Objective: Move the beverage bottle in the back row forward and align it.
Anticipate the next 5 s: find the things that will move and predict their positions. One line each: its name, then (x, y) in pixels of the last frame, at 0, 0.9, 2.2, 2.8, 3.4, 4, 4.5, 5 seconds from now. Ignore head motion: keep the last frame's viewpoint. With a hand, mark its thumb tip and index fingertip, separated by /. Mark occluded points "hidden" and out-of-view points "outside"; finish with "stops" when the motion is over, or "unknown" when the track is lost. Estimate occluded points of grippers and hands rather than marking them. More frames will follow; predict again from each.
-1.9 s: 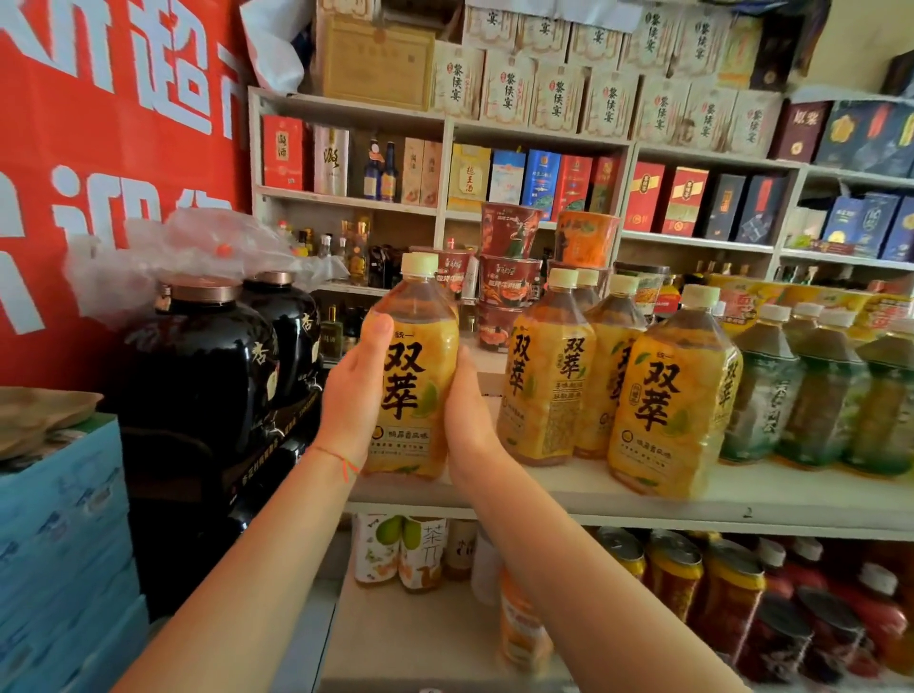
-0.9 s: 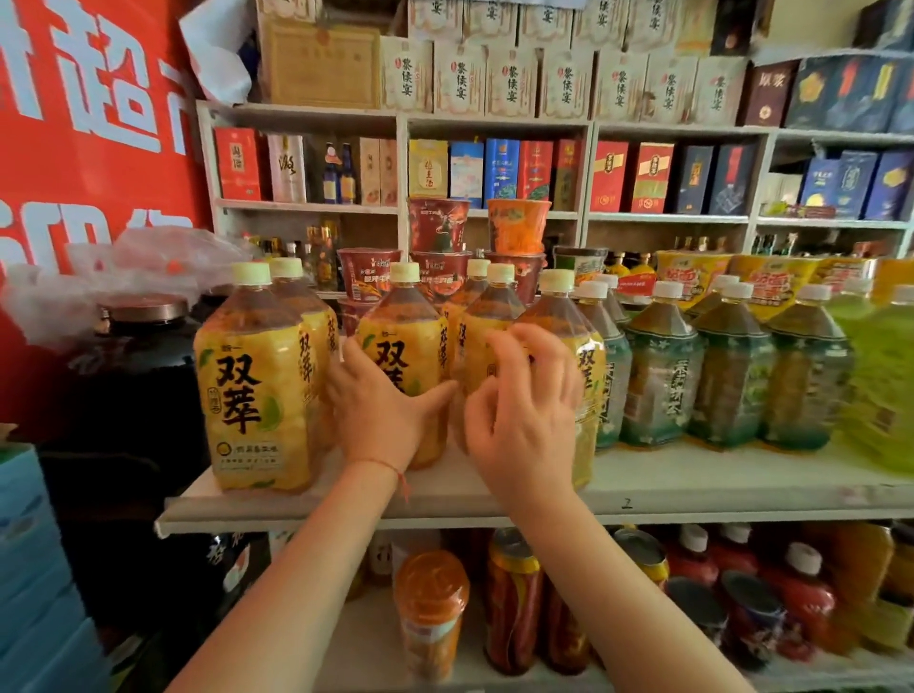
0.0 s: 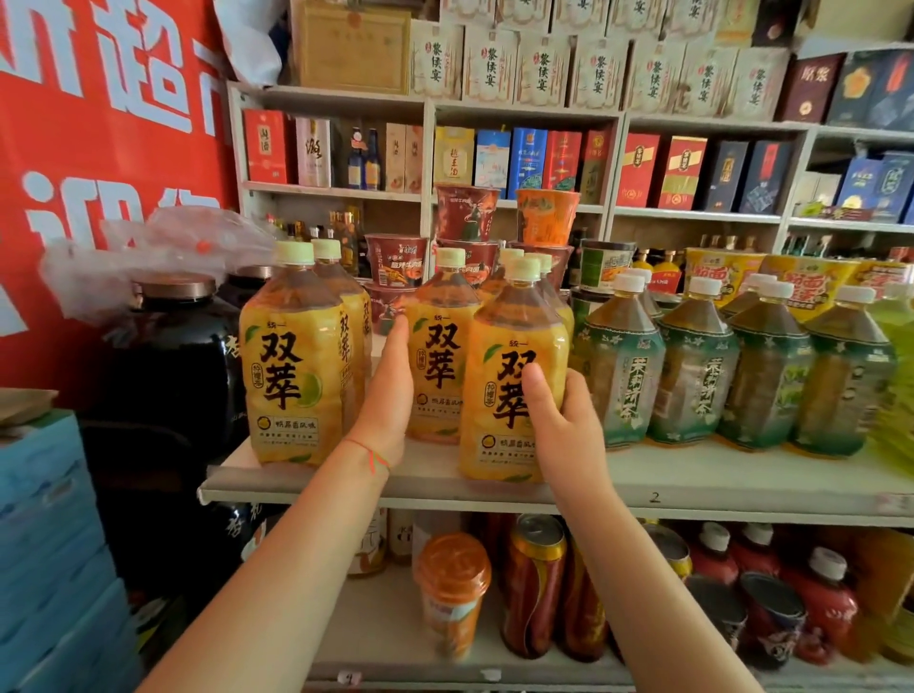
yellow-label tea bottle: (514, 379) (440, 368) (410, 371) stops
yellow-label tea bottle: (550, 303) (550, 303) (518, 346) (516, 345) (624, 378) (753, 382) (729, 384) (729, 384)
yellow-label tea bottle: (498, 279) (498, 279) (498, 279) (498, 279) (498, 279) (498, 279) (498, 279) (523, 330)
dark green jasmine tea bottle: (618, 364) (618, 364) (618, 364) (618, 364) (618, 364) (618, 364) (645, 362) (757, 355)
left hand: (403, 306)/(435, 318) (440, 340)/(437, 331) (495, 358)/(490, 302) (506, 335)/(507, 295) (566, 348)/(608, 359) (605, 334)/(612, 342) (563, 319)/(568, 341) (515, 331)/(513, 336)
right hand: (530, 362)/(532, 367) (424, 395)/(450, 365) (484, 347)/(565, 299) (521, 335)/(557, 297) (589, 369)/(683, 289) (716, 356)/(758, 288) (586, 340)/(633, 292) (546, 332)/(541, 328)

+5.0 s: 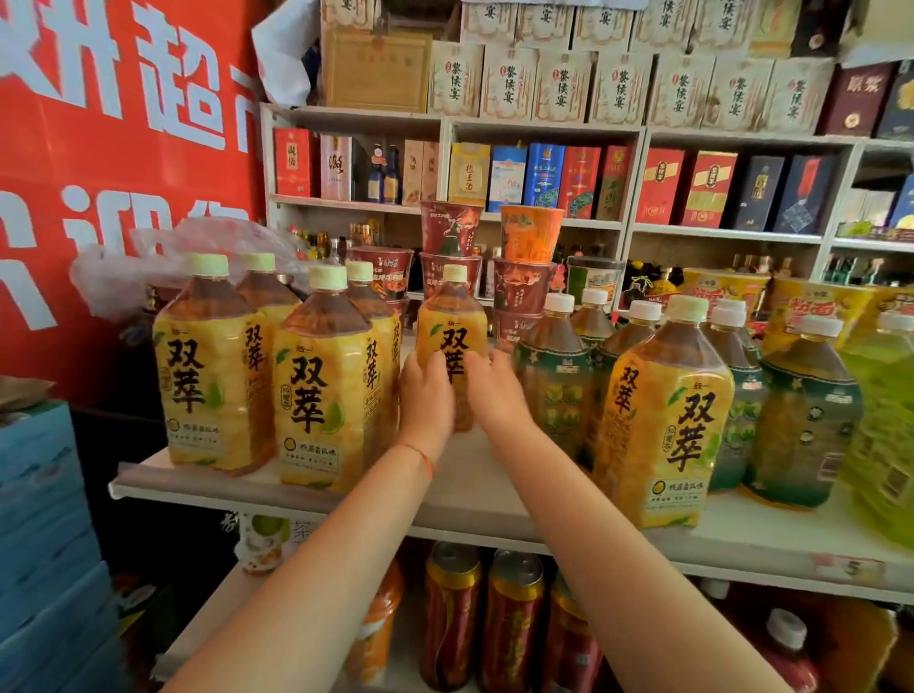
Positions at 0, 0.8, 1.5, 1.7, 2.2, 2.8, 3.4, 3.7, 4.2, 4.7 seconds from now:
yellow-label tea bottle: (664, 417) (664, 417) (656, 410) (632, 406) (536, 400) (506, 397) (475, 391) (466, 389) (466, 390) (452, 388)
yellow-label tea bottle: (451, 347) (470, 368) (488, 389) (488, 389) (488, 389) (459, 358) hidden hidden hidden hidden
left hand: (440, 348)/(447, 353) (446, 365)/(465, 366) (606, 437)/(600, 398) (619, 439)/(608, 404) (504, 414)/(501, 395) (458, 389)/(440, 385) (456, 368)/(470, 371) (469, 375)/(466, 376) (459, 374)/(460, 375) (445, 376)/(422, 345)
right hand: (472, 350)/(477, 346) (484, 366)/(497, 377) (687, 405)/(740, 387) (640, 411)/(695, 393) (541, 421)/(580, 401) (470, 430)/(541, 401) (443, 440)/(494, 414) (439, 438)/(480, 417) (426, 432)/(469, 411) (433, 425)/(453, 415)

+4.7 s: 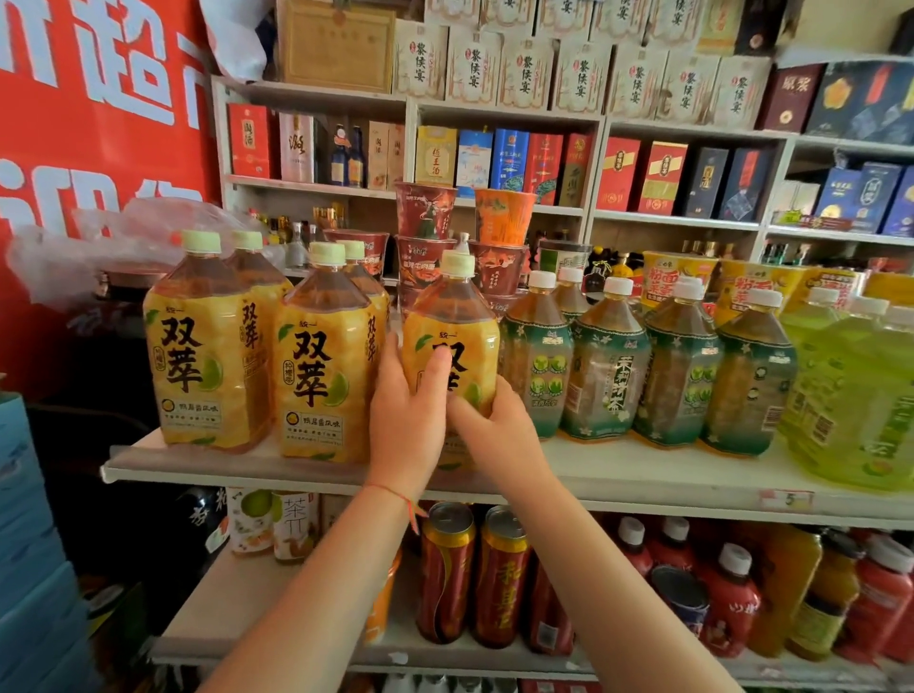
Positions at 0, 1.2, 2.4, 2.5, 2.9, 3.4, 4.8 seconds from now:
dark green jasmine tea bottle: (536, 357) (549, 360) (623, 389) (641, 391) (658, 392) (617, 380) (701, 394)
dark green jasmine tea bottle: (604, 363) (602, 363) (713, 389) (744, 392) (778, 413) (797, 403) (797, 403)
dark green jasmine tea bottle: (570, 300) (570, 300) (570, 300) (570, 300) (570, 300) (570, 300) (552, 338)
left hand: (449, 346)/(422, 319) (582, 348)/(528, 295) (669, 294)/(646, 312) (690, 294)/(664, 313) (696, 317)/(694, 311) (654, 321)/(626, 316) (541, 331)/(560, 344)
right hand: (439, 392)/(451, 386) (596, 354)/(633, 294) (727, 276)/(740, 309) (751, 286)/(757, 302) (804, 320)/(823, 291) (611, 369)/(649, 317) (604, 329)/(579, 336)

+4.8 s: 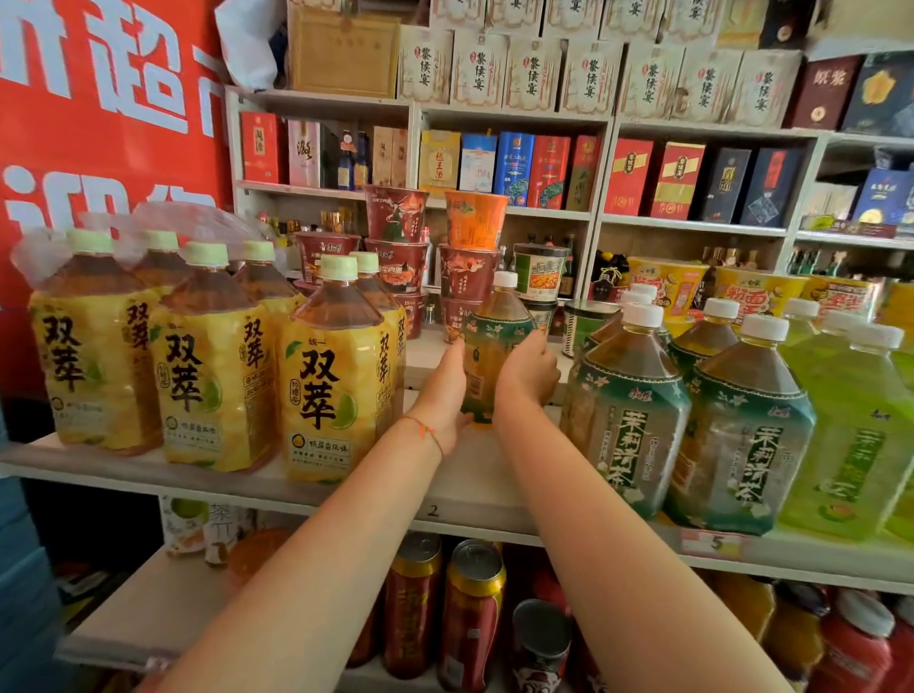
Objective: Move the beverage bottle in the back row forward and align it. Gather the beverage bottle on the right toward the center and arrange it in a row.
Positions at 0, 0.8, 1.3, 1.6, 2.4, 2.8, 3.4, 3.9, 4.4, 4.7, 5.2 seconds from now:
dark green jasmine tea bottle: (626, 417) (626, 417) (608, 415) (598, 414) (491, 404) (497, 405) (487, 406) (469, 400) (459, 403) stops
dark green jasmine tea bottle: (738, 432) (738, 432) (738, 432) (738, 432) (738, 432) (738, 432) (738, 432) (738, 432) (714, 426) (709, 424) (674, 426)
dark green jasmine tea bottle: (497, 347) (496, 368) (500, 356) stops
left hand: (462, 339)/(487, 354) (477, 374)/(487, 363) (613, 404)/(592, 373) (619, 404)/(589, 378) (447, 349)/(494, 373) (454, 356)/(497, 389) (448, 359)/(491, 387) (411, 346)/(450, 354) (662, 399)/(671, 380) (726, 404)/(693, 375) (678, 401)/(630, 365)
right hand: (538, 339)/(520, 346) (508, 380)/(527, 374) (620, 375)/(663, 326) (617, 382)/(645, 329) (558, 356)/(512, 370) (552, 357)/(506, 372) (540, 369)/(493, 383) (524, 367)/(481, 374) (742, 374)/(767, 325) (782, 383)/(762, 350) (712, 393)/(723, 351)

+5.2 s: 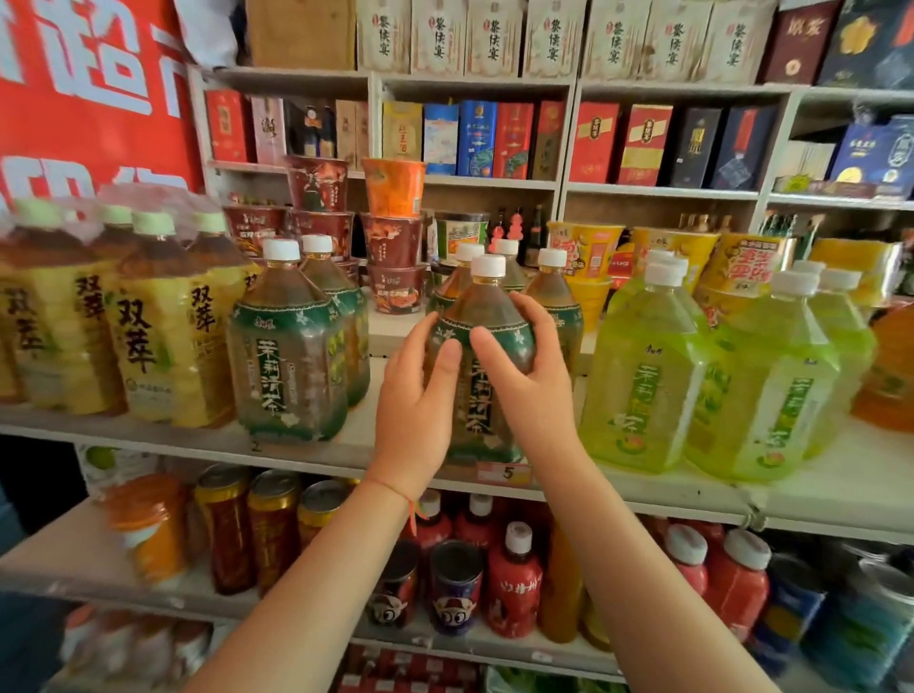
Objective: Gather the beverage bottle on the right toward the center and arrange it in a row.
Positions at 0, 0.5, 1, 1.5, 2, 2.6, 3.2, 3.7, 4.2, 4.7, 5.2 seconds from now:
dark green jasmine tea bottle: (481, 364) (547, 368) (559, 365) (559, 365) (472, 359) (423, 358) (412, 358) stops
dark green jasmine tea bottle: (454, 286) (454, 286) (461, 325) (438, 328) (439, 281) stops
dark green jasmine tea bottle: (556, 307) (556, 307) (556, 307) (556, 307) (556, 307) (556, 307) (556, 307) (539, 334) (521, 349) (526, 361) (545, 358)
left hand: (453, 336)/(437, 308) (532, 383)/(500, 318) (497, 360)/(429, 298) (470, 378)/(392, 285) (392, 310)/(416, 307) (389, 292)/(399, 300) (373, 292)/(398, 305) (442, 300)/(431, 248) (481, 333)/(479, 326) (576, 342)/(508, 283) (613, 330)/(541, 281)
right hand: (474, 325)/(506, 289) (554, 314)/(580, 279) (473, 354)/(481, 307) (501, 350)/(547, 295) (423, 342)/(509, 294) (468, 310)/(441, 334) (470, 324)/(432, 341) (519, 317)/(543, 280) (486, 337)/(564, 292) (599, 357)/(599, 319) (606, 377)/(611, 336)

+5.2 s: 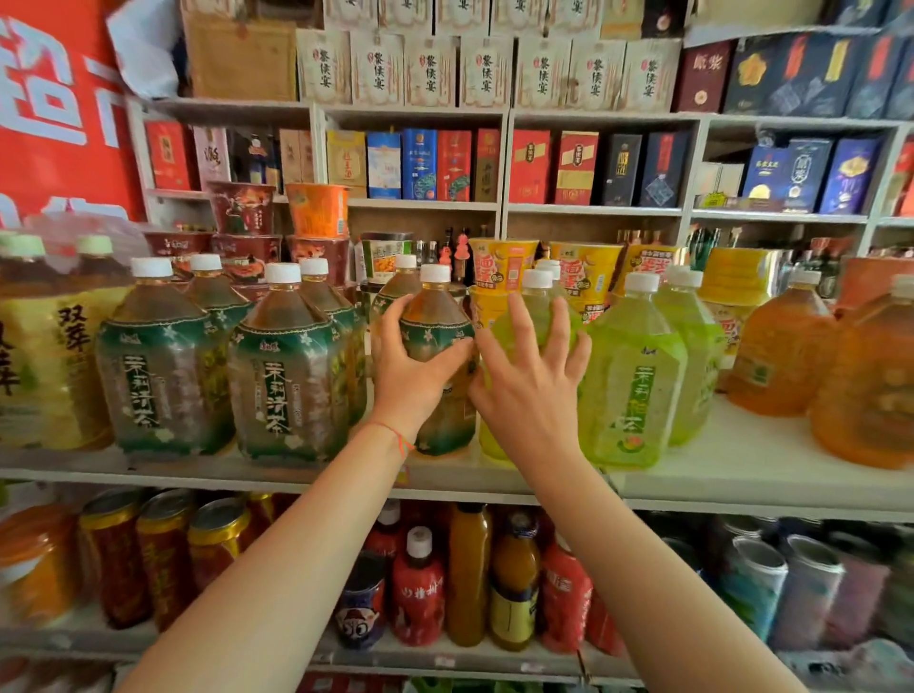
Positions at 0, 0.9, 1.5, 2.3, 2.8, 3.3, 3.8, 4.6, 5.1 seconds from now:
dark green jasmine tea bottle: (436, 364) (484, 370) (504, 368) (504, 368) (504, 368) (504, 368) (495, 370) (436, 374) (435, 375)
dark green jasmine tea bottle: (397, 297) (397, 297) (397, 297) (397, 318) (390, 335) (373, 338) (375, 301) stops
light green drink bottle: (531, 369) (574, 378) stops
left hand: (475, 332)/(418, 291) (520, 343)/(476, 299) (331, 297)/(321, 264) (317, 318)/(321, 312) (316, 316)/(320, 312) (314, 313)/(319, 301) (405, 335)/(366, 302) (382, 332)/(379, 317) (382, 314)/(416, 328)
right hand: (487, 379)/(490, 340) (556, 378)/(546, 337) (410, 362)/(405, 327) (377, 335)/(436, 283) (360, 354)/(438, 290) (360, 368)/(433, 302) (468, 292)/(521, 258) (426, 277)/(426, 281) (478, 337)/(431, 358)

